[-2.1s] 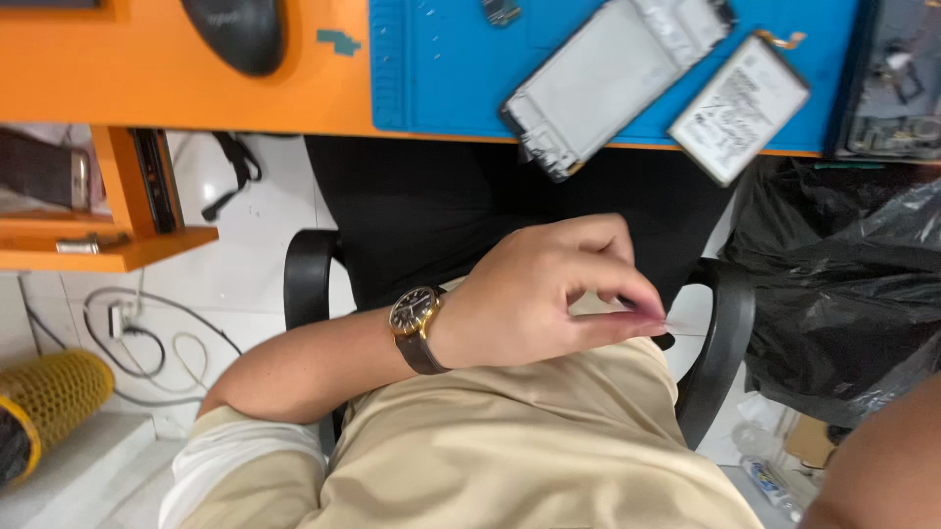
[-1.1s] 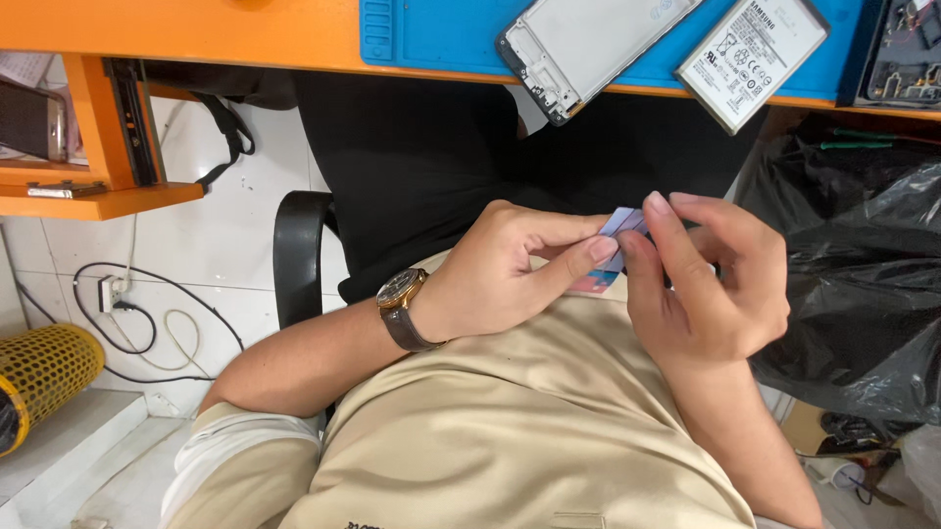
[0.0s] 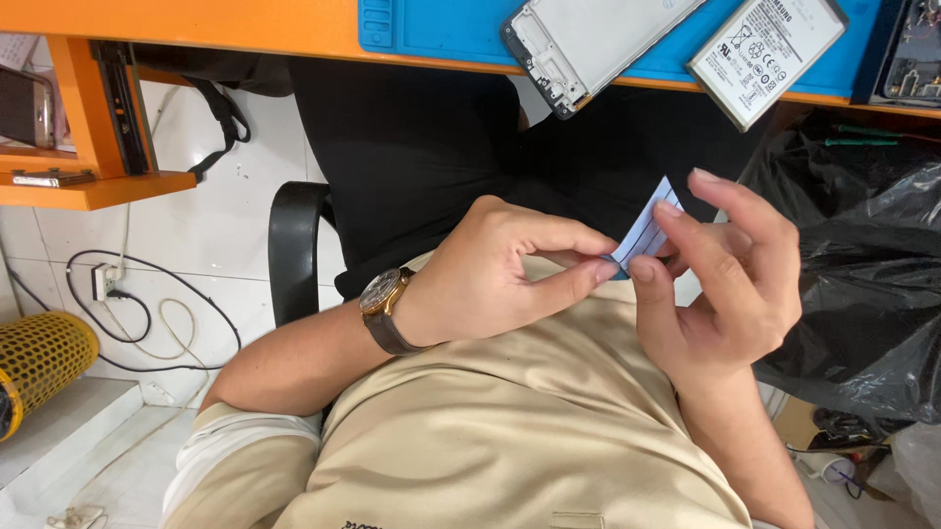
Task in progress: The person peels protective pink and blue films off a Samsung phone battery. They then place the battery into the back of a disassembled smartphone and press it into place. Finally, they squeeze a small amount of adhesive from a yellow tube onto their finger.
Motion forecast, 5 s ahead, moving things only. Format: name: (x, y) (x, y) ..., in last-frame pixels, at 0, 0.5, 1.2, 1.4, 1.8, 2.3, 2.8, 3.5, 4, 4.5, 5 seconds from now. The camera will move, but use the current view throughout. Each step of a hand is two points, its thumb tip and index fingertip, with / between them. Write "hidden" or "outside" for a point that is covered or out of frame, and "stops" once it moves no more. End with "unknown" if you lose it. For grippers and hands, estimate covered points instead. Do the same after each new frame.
Samsung phone battery: (767, 51) (767, 51) (767, 51) (767, 51) (767, 51) outside (940, 44) (765, 204) (758, 197) (764, 197) (766, 198)
pink protective film: hidden hidden (695, 301) (816, 355) (860, 291) (749, 240) (783, 332) (743, 291) (732, 249) (732, 238) (755, 235)
pale blue backing film: (648, 225) (605, 238) (828, 281) hidden hidden hidden hidden hidden hidden hidden hidden
narrow blue film strip: (617, 272) (622, 282) (646, 297) (757, 335) (816, 302) hidden hidden hidden hidden hidden hidden
left hand: (609, 282)/(621, 267) (611, 285)/(616, 276) (642, 306)/(662, 290) (756, 336)/(809, 238) (838, 316)/(862, 150) (767, 115)/outside (868, 61)/(892, 28) (737, 219)/(723, 146) (734, 228)/(720, 144) (741, 230)/(726, 151) (744, 240)/(726, 154)
right hand: (652, 255)/(663, 224) (636, 272)/(627, 255) (816, 309)/(837, 273) (783, 321)/(753, 280) (785, 322)/(773, 280) (760, 282)/(779, 290) (795, 344)/(840, 353) (780, 307)/(771, 290) (765, 281)/(767, 271) (761, 264)/(762, 265) (764, 262)/(764, 263)

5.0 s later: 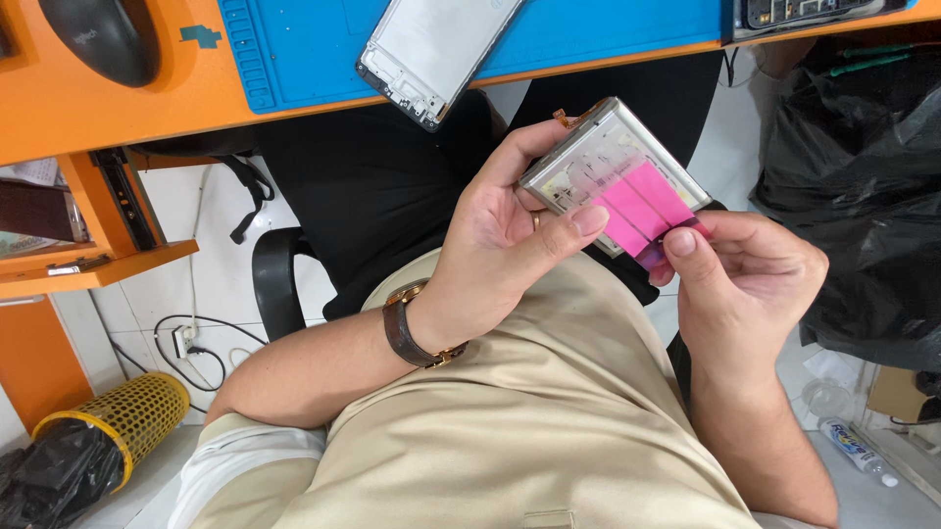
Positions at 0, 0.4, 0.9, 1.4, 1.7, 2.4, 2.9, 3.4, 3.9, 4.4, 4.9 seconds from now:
Samsung phone battery: (615, 179) (614, 180) (618, 182) (624, 216) (620, 226) (610, 217) (621, 252) (588, 270) (583, 289) (573, 284) (567, 299)
pink protective film: (644, 213) (641, 212) (645, 211) (633, 252) (618, 257) (617, 246) (634, 281) (634, 210) (652, 243) (647, 236) (644, 268)
narrow blue film strip: hidden hidden hidden hidden hidden hidden hidden (623, 228) (629, 258) (619, 251) (624, 274)
left hand: (598, 225)/(580, 144) (609, 237)/(584, 141) (613, 237)/(591, 145) (633, 234)/(598, 86) (627, 235)/(579, 65) (604, 215)/(552, 66) (583, 212)/(588, 104) (593, 256)/(618, 252) (611, 289)/(625, 276) (607, 271)/(610, 283) (608, 291)/(611, 298)
right hand: (676, 236)/(685, 236) (674, 234)/(683, 235) (693, 248)/(676, 206) (658, 223)/(659, 236) (632, 264)/(655, 241) (584, 268)/(633, 226) (653, 278)/(651, 261) (649, 270)/(639, 269) (665, 272)/(662, 264) (653, 271)/(660, 275) (687, 266)/(695, 251)

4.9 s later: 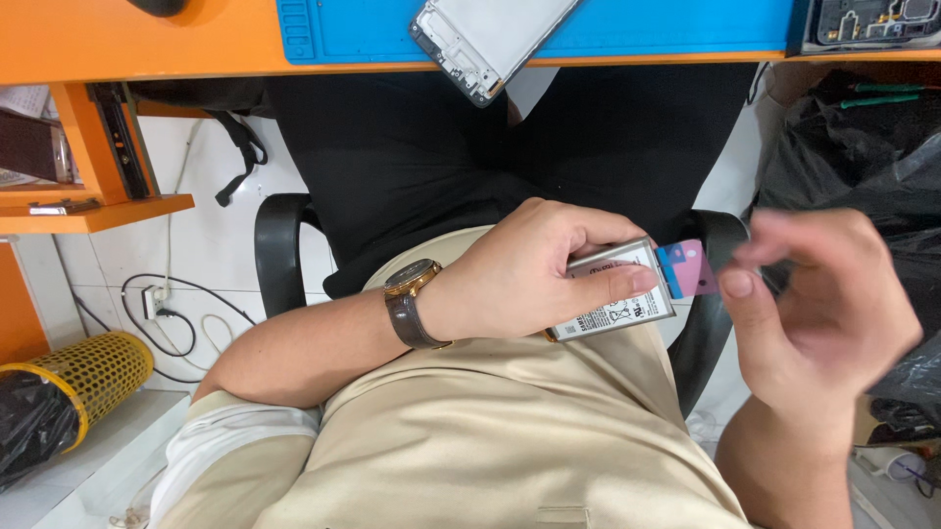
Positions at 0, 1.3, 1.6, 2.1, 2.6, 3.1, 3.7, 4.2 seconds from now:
Samsung phone battery: (609, 291) (605, 305) (608, 305) (612, 305) (609, 305) (608, 311) (605, 291) (608, 281)
pink protective film: (691, 267) (678, 278) (681, 277) (684, 270) (680, 271) (680, 284) (689, 260) (688, 246)
narrow blue film strip: (669, 272) (665, 294) (668, 295) (671, 299) (669, 302) (675, 313) (694, 333) (758, 335)
left hand: (654, 287)/(648, 295) (656, 306)/(656, 303) (657, 305)/(664, 302) (658, 305)/(666, 303) (660, 309)/(660, 307) (655, 312)/(672, 305) (649, 283)/(670, 274) (643, 271)/(666, 251)
right hand: (725, 271)/(732, 257) (674, 275)/(680, 272) (676, 277)/(689, 271) (682, 275)/(693, 289) (692, 281)/(689, 294) (706, 302)/(699, 314) (726, 343)/(722, 351) (797, 342)/(806, 343)

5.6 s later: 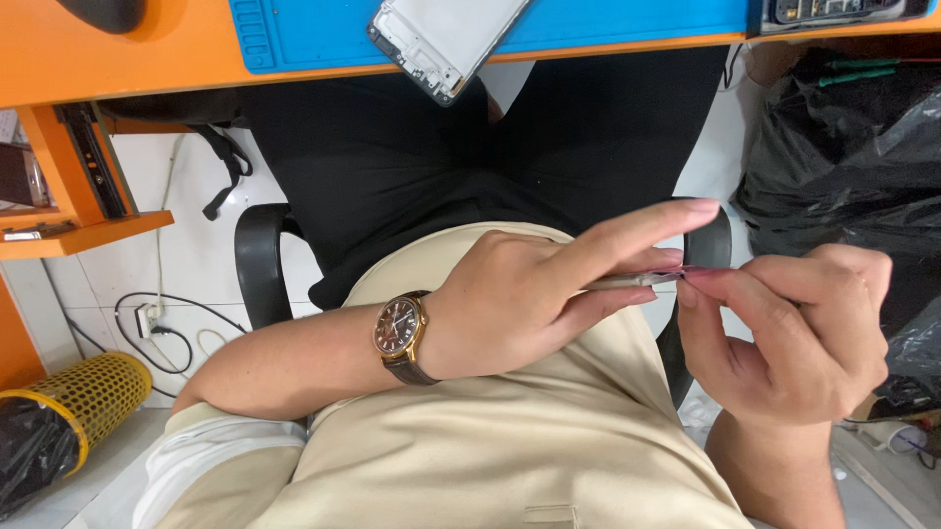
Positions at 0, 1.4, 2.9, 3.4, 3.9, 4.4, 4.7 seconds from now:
Samsung phone battery: (617, 281) (609, 282) (628, 300) (622, 300) (617, 299) (634, 311) (623, 311)
pink protective film: (703, 276) (682, 267) (693, 299) (700, 308) (699, 307) (697, 272) (687, 272)
left hand: (649, 301)/(688, 226) (640, 305)/(672, 204) (650, 322)/(685, 231) (648, 326)/(677, 230) (652, 326)/(678, 217) (663, 321)/(666, 155) (654, 317)/(661, 150)
right hand: (704, 266)/(704, 287) (680, 269)/(686, 286) (708, 305)/(721, 308) (693, 311)/(709, 324) (692, 305)/(705, 326) (689, 336)/(708, 258) (702, 335)/(664, 264)

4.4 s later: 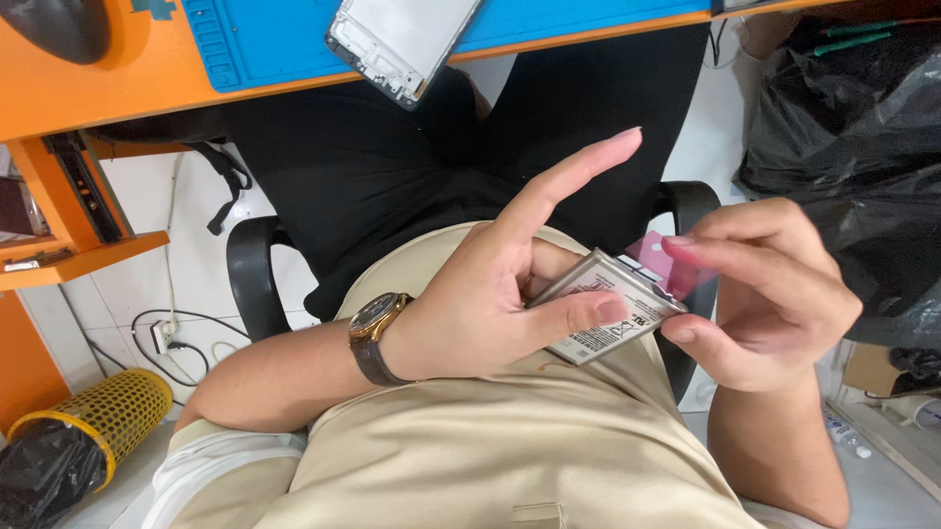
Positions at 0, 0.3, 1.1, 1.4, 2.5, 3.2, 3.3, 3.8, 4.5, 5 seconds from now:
Samsung phone battery: (603, 306) (591, 307) (578, 307) (575, 301) (601, 294) (594, 288) (591, 283) (589, 286) (589, 283) (588, 291)
pink protective film: (669, 262) (659, 262) (618, 283) (615, 282) (666, 307) (637, 262) (633, 255) (654, 234) (640, 250) (639, 261)
left hand: (630, 315)/(627, 144) (619, 311)/(621, 139) (606, 306)/(619, 138) (593, 315)/(613, 138) (639, 324)/(665, 194) (616, 290)/(615, 120) (612, 287)/(612, 117) (616, 285)/(613, 117) (612, 282)/(617, 125) (617, 298)/(623, 135)
right hand: (670, 327)/(685, 246) (681, 325)/(642, 254) (659, 334)/(637, 250) (664, 350)/(650, 257) (619, 310)/(633, 281) (612, 357)/(632, 237) (608, 349)/(629, 233) (701, 305)/(647, 227) (633, 277)/(633, 246) (674, 268)/(642, 253)

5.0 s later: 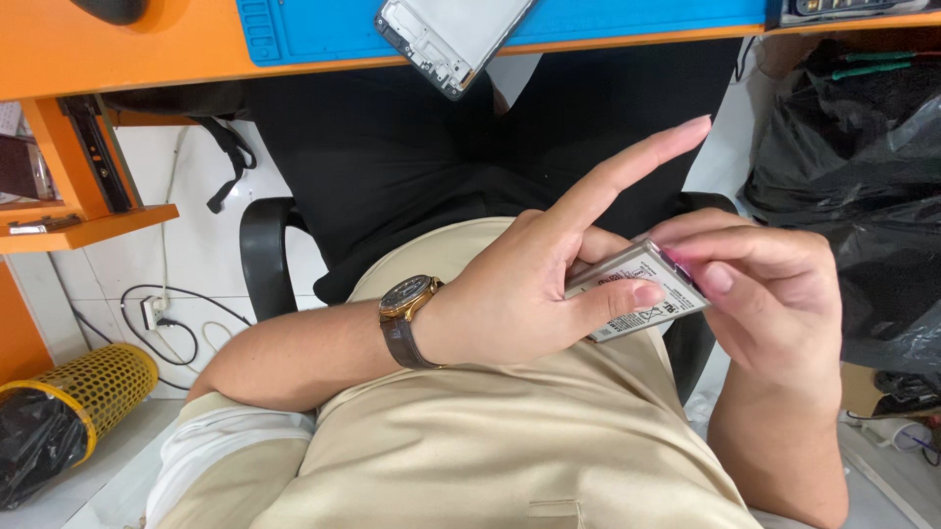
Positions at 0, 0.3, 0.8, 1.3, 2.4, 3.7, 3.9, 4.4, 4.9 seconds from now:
Samsung phone battery: (635, 291) (623, 286) (638, 289) (644, 286) (596, 252) (614, 279) (614, 285) (608, 275) (562, 197)
pink protective film: (682, 264) (659, 273) (706, 251) (692, 296) (608, 232) (620, 274) (621, 280) (590, 296) (554, 348)
left hand: (668, 300)/(683, 136) (666, 285)/(682, 132) (670, 288)/(675, 119) (673, 312)/(690, 166) (581, 189)/(684, 132) (579, 219)/(609, 329) (575, 224)/(635, 329) (556, 191)/(660, 302) (452, 112)/(644, 223)
right hand: (711, 275)/(678, 258) (691, 269)/(670, 253) (688, 334)/(680, 248) (677, 320)/(712, 289) (687, 293)/(694, 180) (638, 262)/(653, 284) (611, 317)/(638, 304) (617, 301)/(597, 333) (592, 371)/(592, 376)

